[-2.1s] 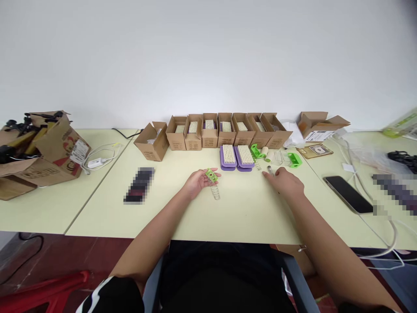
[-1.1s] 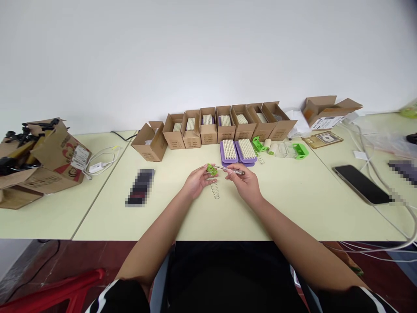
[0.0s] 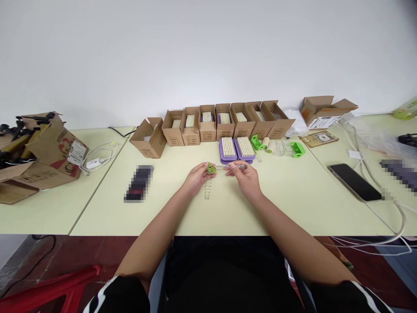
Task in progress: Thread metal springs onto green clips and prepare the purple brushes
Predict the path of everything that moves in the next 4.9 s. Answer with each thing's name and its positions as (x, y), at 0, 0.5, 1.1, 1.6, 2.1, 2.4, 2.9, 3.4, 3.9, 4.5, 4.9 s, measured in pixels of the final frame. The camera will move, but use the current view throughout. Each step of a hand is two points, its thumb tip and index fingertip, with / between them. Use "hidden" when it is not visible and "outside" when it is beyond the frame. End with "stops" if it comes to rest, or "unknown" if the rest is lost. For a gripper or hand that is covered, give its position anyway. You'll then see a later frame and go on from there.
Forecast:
metal coil spring: (208, 189) (204, 190) (208, 191) (203, 190) (202, 194) (203, 190) (207, 191) (208, 190) (211, 194) (212, 188) (217, 186)
small screwdriver: (231, 167) (232, 167) (228, 170) (227, 170) (226, 172) (222, 178) (215, 186) (215, 185) (212, 186) (216, 179) (221, 175)
left hand: (209, 163)/(214, 166) (211, 164)/(215, 167) (210, 163)/(212, 168) (208, 163)/(210, 167) (210, 168)/(209, 167) (207, 168)/(206, 166) (206, 168)/(206, 166) stops
right hand: (232, 165)/(230, 166) (232, 165)/(229, 165) (228, 169)/(227, 169) (226, 167)/(225, 170) (224, 172)/(222, 172) (218, 178)/(215, 174) (211, 185)/(208, 181) (211, 185)/(208, 180) (209, 186)/(205, 182) (212, 180)/(209, 178) (216, 176)/(212, 174)

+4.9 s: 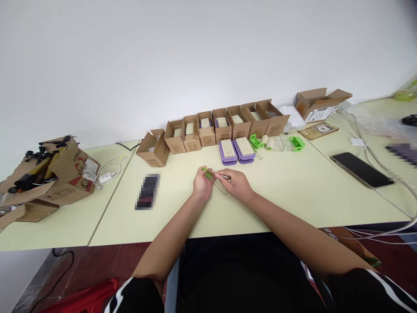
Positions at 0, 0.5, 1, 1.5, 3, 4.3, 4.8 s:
metal coil spring: (221, 187) (217, 191) (214, 195) (215, 195) (216, 196) (221, 193) (219, 195)
small screwdriver: (223, 176) (220, 183) (214, 187) (215, 186) (214, 186) (226, 175) (220, 186)
right hand: (218, 177)/(214, 175) (215, 182)/(212, 179) (213, 187)/(209, 182) (213, 186)/(209, 182) (212, 186)/(208, 183) (221, 176)/(217, 176) (216, 185)/(213, 183)

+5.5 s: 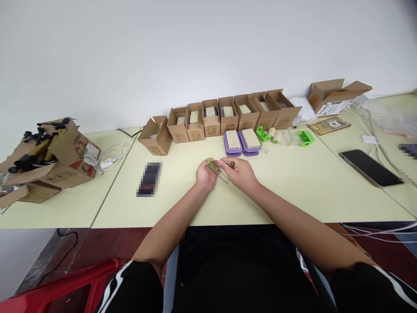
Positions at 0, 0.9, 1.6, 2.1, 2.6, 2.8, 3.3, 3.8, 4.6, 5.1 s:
metal coil spring: (223, 177) (223, 183) (226, 183) (221, 186) (224, 182) (221, 185) (214, 186) (223, 178) (219, 185) (225, 183)
small screwdriver: (226, 163) (235, 156) (233, 163) (231, 169) (228, 172) (225, 176) (219, 176) (235, 162) (237, 159) (230, 164)
right hand: (221, 164)/(218, 164) (232, 152)/(230, 156) (229, 164)/(226, 165) (226, 170)/(221, 168) (224, 173)/(219, 171) (221, 177)/(216, 174) (219, 178)/(213, 176) (230, 161)/(226, 162) (237, 154)/(232, 157) (224, 165)/(226, 166)

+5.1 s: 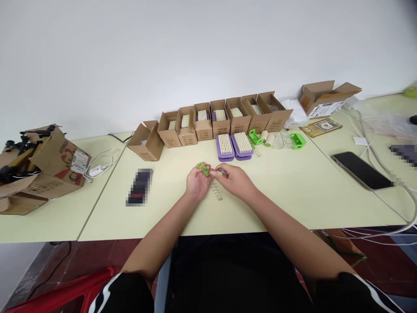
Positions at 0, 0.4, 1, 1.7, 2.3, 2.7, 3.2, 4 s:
small green plastic clip: (204, 169) (205, 171) (207, 174) (201, 148) (208, 146) (212, 146) (210, 148) (207, 150)
metal coil spring: (216, 190) (226, 190) (257, 148) (208, 151) (215, 151) stops
small screwdriver: (220, 171) (220, 174) (264, 139) (274, 148) (282, 156) (280, 159) (280, 165) (275, 167)
left hand: (204, 170)/(205, 166) (208, 168)/(207, 168) (207, 164)/(208, 167) (204, 148)/(202, 145) (213, 148)/(212, 150) (215, 147)/(214, 150) (211, 151)/(207, 147) (173, 139)/(176, 137)
right hand: (214, 173)/(217, 174) (216, 179)/(223, 181) (260, 139)/(257, 132) (212, 154)/(207, 152) (278, 157)/(275, 154) (275, 164)/(274, 157) (278, 161)/(277, 161) (275, 159)/(272, 158)

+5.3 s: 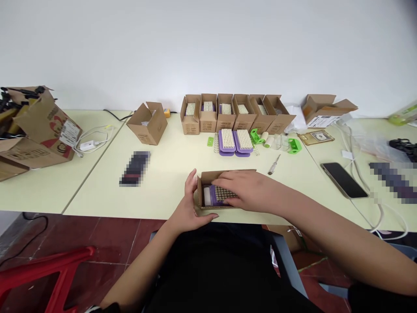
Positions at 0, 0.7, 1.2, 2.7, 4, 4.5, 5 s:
small open cardboard box: (225, 190) (226, 192) (227, 192) (227, 195) (232, 175) (238, 176) (256, 159)
purple brush with white bristles: (222, 194) (219, 196) (221, 197) (225, 194) hidden hidden (233, 185)
clear plastic brush cap: (207, 197) (206, 196) (207, 199) (208, 197) hidden hidden (238, 191)
left hand: (216, 217)/(196, 176) (215, 213)/(199, 172) (216, 215)/(200, 172) (215, 214)/(202, 176) (231, 183)/(250, 180) (239, 187)/(255, 192) (239, 170)/(252, 171)
right hand: (227, 201)/(216, 189) (216, 202)/(216, 192) (223, 203)/(222, 195) (229, 203)/(220, 187) (226, 171)/(215, 160) (222, 170)/(223, 156) (235, 165)/(213, 166)

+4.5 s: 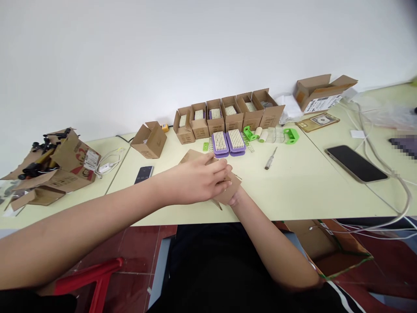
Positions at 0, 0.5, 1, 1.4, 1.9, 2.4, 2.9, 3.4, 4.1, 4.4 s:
small open cardboard box: (212, 177) (203, 161) (148, 147) (157, 152) (160, 138) (161, 130) stops
purple brush with white bristles: hidden (223, 185) (214, 184) (213, 185) (209, 187) (210, 181) (198, 164) (196, 157) stops
clear plastic brush cap: hidden (225, 191) (224, 200) (220, 201) (216, 204) (214, 200) (208, 179) (214, 161) (211, 170) (213, 168)
left hand: (215, 186)/(232, 189) (203, 171)/(217, 170) (163, 163)/(126, 141) (173, 164)/(143, 157) (175, 155)/(166, 148) (191, 163)/(190, 157) (194, 154)/(193, 152) (183, 152)/(189, 150) (200, 160)/(202, 156) (193, 154)/(196, 153)
right hand: (205, 173)/(205, 159) (217, 167)/(201, 170) (218, 170)/(207, 170) (216, 171)/(207, 171) (212, 173)/(202, 175) (215, 168)/(212, 163) (211, 159)/(212, 148) (209, 167)/(214, 149) (205, 179)/(209, 163) (205, 175)/(209, 164)

